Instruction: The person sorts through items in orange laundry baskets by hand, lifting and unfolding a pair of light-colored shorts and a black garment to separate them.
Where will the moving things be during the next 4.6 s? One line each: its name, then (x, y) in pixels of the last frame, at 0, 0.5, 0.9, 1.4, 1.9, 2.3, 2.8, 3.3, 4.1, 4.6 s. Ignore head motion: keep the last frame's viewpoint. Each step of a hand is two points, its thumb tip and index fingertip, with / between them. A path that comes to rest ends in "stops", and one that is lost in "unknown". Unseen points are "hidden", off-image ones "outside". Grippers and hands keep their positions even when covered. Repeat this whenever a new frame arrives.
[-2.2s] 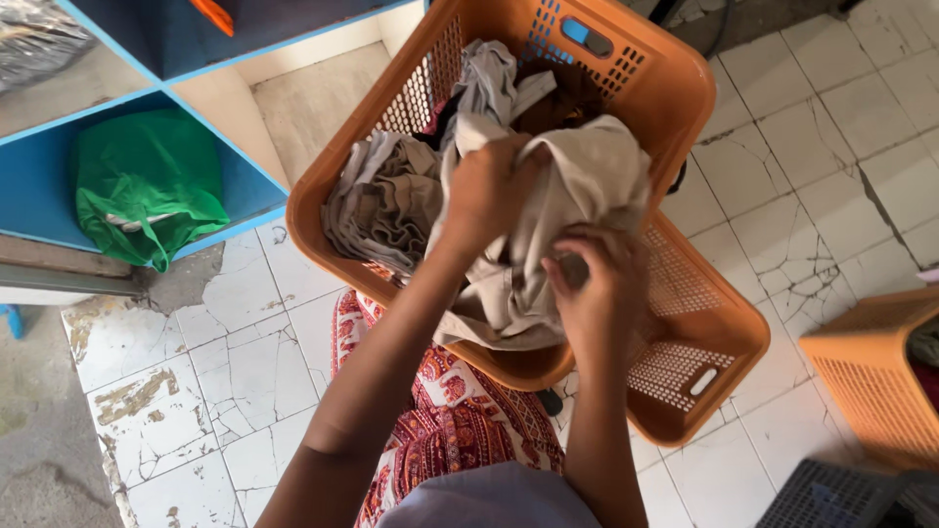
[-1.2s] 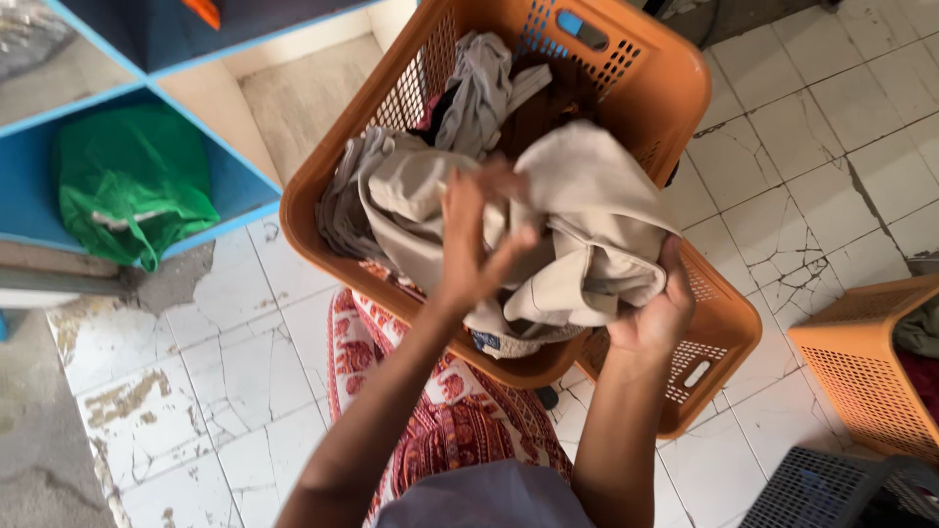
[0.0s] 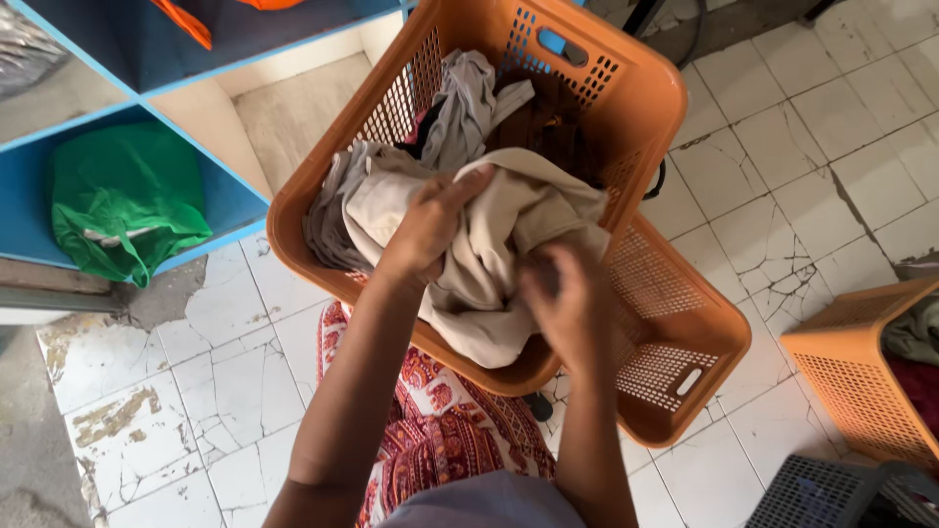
beige drawstring shorts: (484, 249) (472, 244) (489, 232) (483, 262) (490, 237) (490, 232) (570, 226) (608, 255) (467, 167) (484, 216)
left hand: (481, 173)/(503, 190) (441, 148)/(451, 171) (534, 262)/(514, 236) (520, 184)/(515, 185) (475, 212)/(471, 166) (481, 184)/(487, 198) (573, 171)/(554, 141) (445, 242)/(456, 231) (363, 51)/(393, 31) (437, 236)/(422, 164)
right hand: (517, 265)/(540, 255) (576, 237)/(564, 245) (636, 220)/(619, 228) (549, 261)/(558, 250) (582, 263)/(560, 258) (581, 237)/(572, 248) (701, 250)/(702, 225) (846, 260)/(835, 238) (471, 178)/(474, 185) (598, 51)/(567, 73)

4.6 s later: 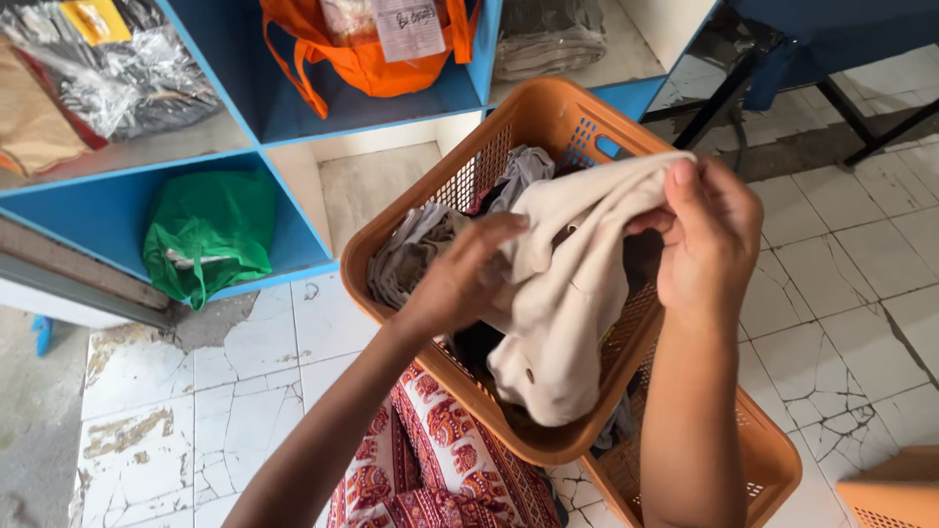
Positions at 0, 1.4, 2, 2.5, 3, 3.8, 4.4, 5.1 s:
beige drawstring shorts: (565, 279) (537, 234) (539, 239) (618, 235) (598, 271) (558, 201) (541, 236) (493, 195)
left hand: (513, 291)/(518, 229) (513, 301)/(517, 271) (460, 153)/(448, 104) (522, 129)/(520, 120) (510, 205)/(527, 163) (344, 52)/(340, 17) (459, 114)/(480, 108) (446, 40)/(467, 35)
right hand: (686, 164)/(655, 176) (538, 345)/(563, 273) (628, 237)/(638, 204) (711, 224)/(757, 153) (664, 176)/(678, 147) (797, 199)/(834, 155) (733, 283)/(703, 247) (523, 289)/(543, 243)

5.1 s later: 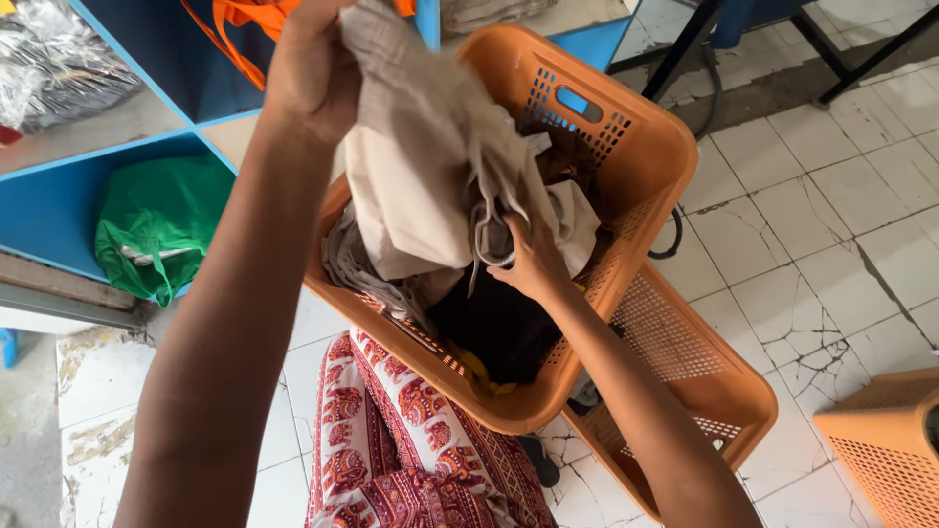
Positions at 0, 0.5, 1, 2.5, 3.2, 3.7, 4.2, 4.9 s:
beige drawstring shorts: (440, 169) (499, 182) (521, 86) (505, 239) (476, 228) (464, 222) (506, 225) (638, 279)
left hand: outside (356, 153)/(371, 127) (304, 33)/(298, 35) (468, 288)/(482, 279) (475, 221)/(480, 193) (437, 204)/(429, 174) (565, 227)/(561, 183) (596, 365)/(598, 317)
right hand: (489, 263)/(505, 214) (689, 99)/(679, 75) (809, 111)/(809, 99) (631, 241)/(627, 250) (554, 274)/(550, 253) (567, 271)/(560, 264) (569, 299)/(637, 204) (751, 282)/(787, 261)

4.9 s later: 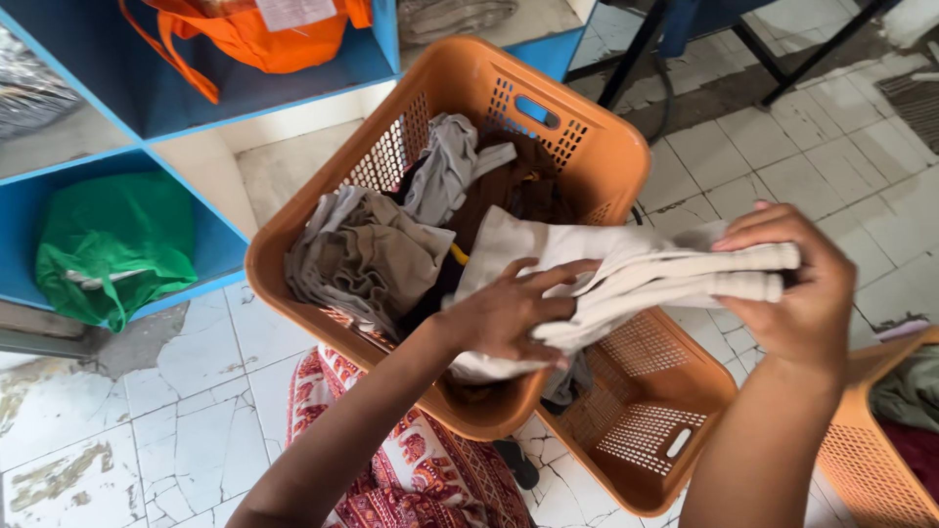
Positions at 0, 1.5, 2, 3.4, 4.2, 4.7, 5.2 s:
beige drawstring shorts: (602, 279) (527, 266) (509, 264) (469, 259) (594, 298) (747, 375) (626, 334)
left hand: (566, 364)/(566, 317) (429, 291)/(428, 263) (473, 287)/(470, 264) (452, 294)/(376, 235) (554, 302)/(567, 247) (576, 322)/(578, 271) (583, 347)/(580, 299)
right hand: (704, 277)/(734, 255) (653, 333)/(657, 331) (585, 297)/(588, 295) (484, 257)/(529, 174) (610, 359)/(610, 331) (767, 417)/(774, 414) (623, 360)/(638, 363)

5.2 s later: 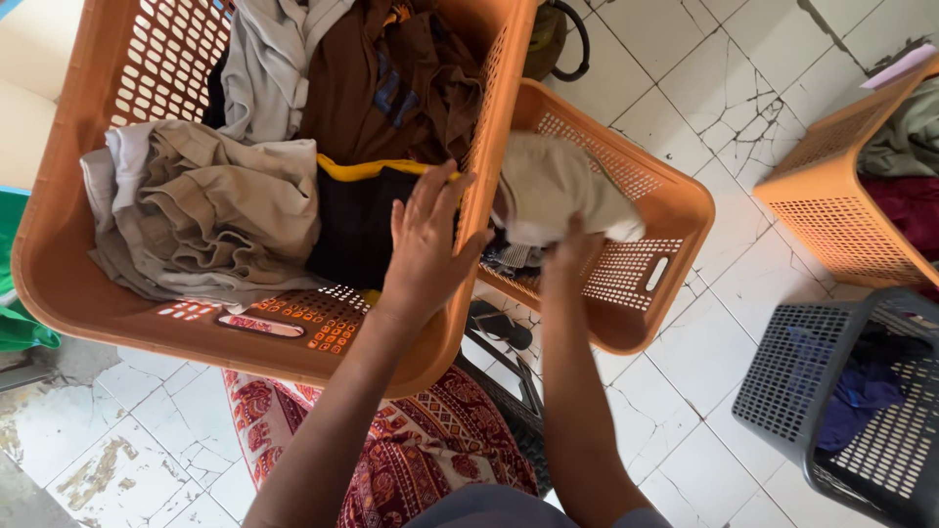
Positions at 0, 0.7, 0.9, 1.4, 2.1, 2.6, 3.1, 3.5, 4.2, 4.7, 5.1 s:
beige drawstring shorts: (558, 191) (478, 230) (478, 230) hidden hidden hidden hidden hidden hidden hidden hidden
black garment: (367, 227) (367, 227) (367, 227) (367, 227) (279, 192) (302, 246) (361, 212) (281, 242) (281, 157) (313, 213) (289, 241)
left hand: (485, 235)/(465, 175) (389, 227)/(351, 175) (338, 228)/(296, 182) (326, 252)/(286, 207) (278, 239)/(244, 206) (197, 227)/(130, 168) (228, 217)/(248, 187) (215, 196)/(256, 173) (296, 230)/(226, 213) (217, 190)/(249, 176) (176, 185)/(230, 161)
right hand: (573, 213)/(593, 210) (571, 188)/(583, 180) (525, 170)/(529, 155) (458, 256)/(453, 247) (346, 131)/(377, 129) (341, 88)/(380, 101) (419, 28)/(447, 40) (251, 289)/(273, 132) (358, 156)/(369, 116) (401, 190)/(389, 170) (377, 225)/(386, 165)

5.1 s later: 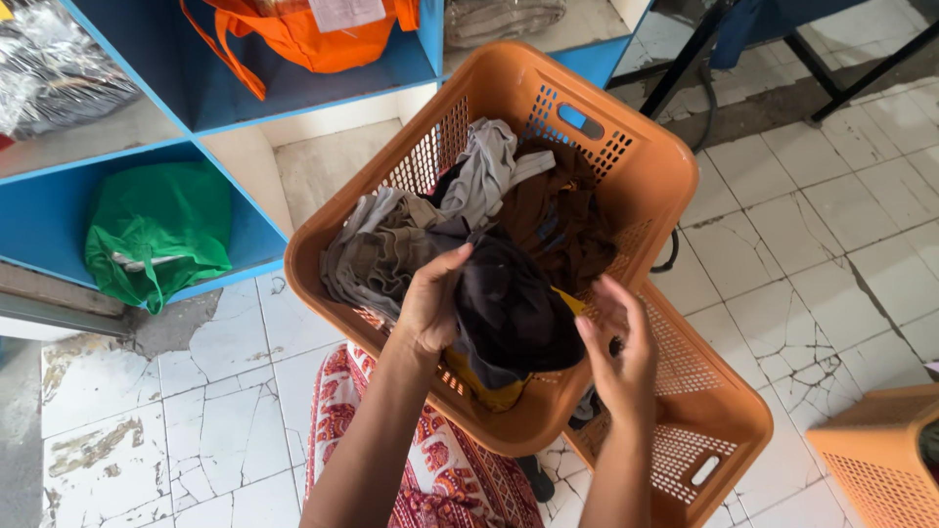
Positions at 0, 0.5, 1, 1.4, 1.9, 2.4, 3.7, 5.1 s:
black garment: (506, 308) (524, 310) (563, 308) (558, 314) (584, 308) (512, 323) (558, 297) (537, 285)
left hand: (467, 248)/(492, 245) (488, 278)/(487, 237) (450, 274)/(448, 242) (488, 275)/(451, 232) (457, 283)/(472, 257) (483, 264)/(498, 251) (542, 248)/(548, 248) (465, 221)/(443, 195)
right hand: (573, 319)/(593, 284) (593, 307)/(591, 306) (734, 324)/(715, 313) (669, 299)/(658, 301) (744, 317)/(741, 312) (538, 313)/(565, 289) (617, 281)/(629, 278) (605, 264)/(602, 266)

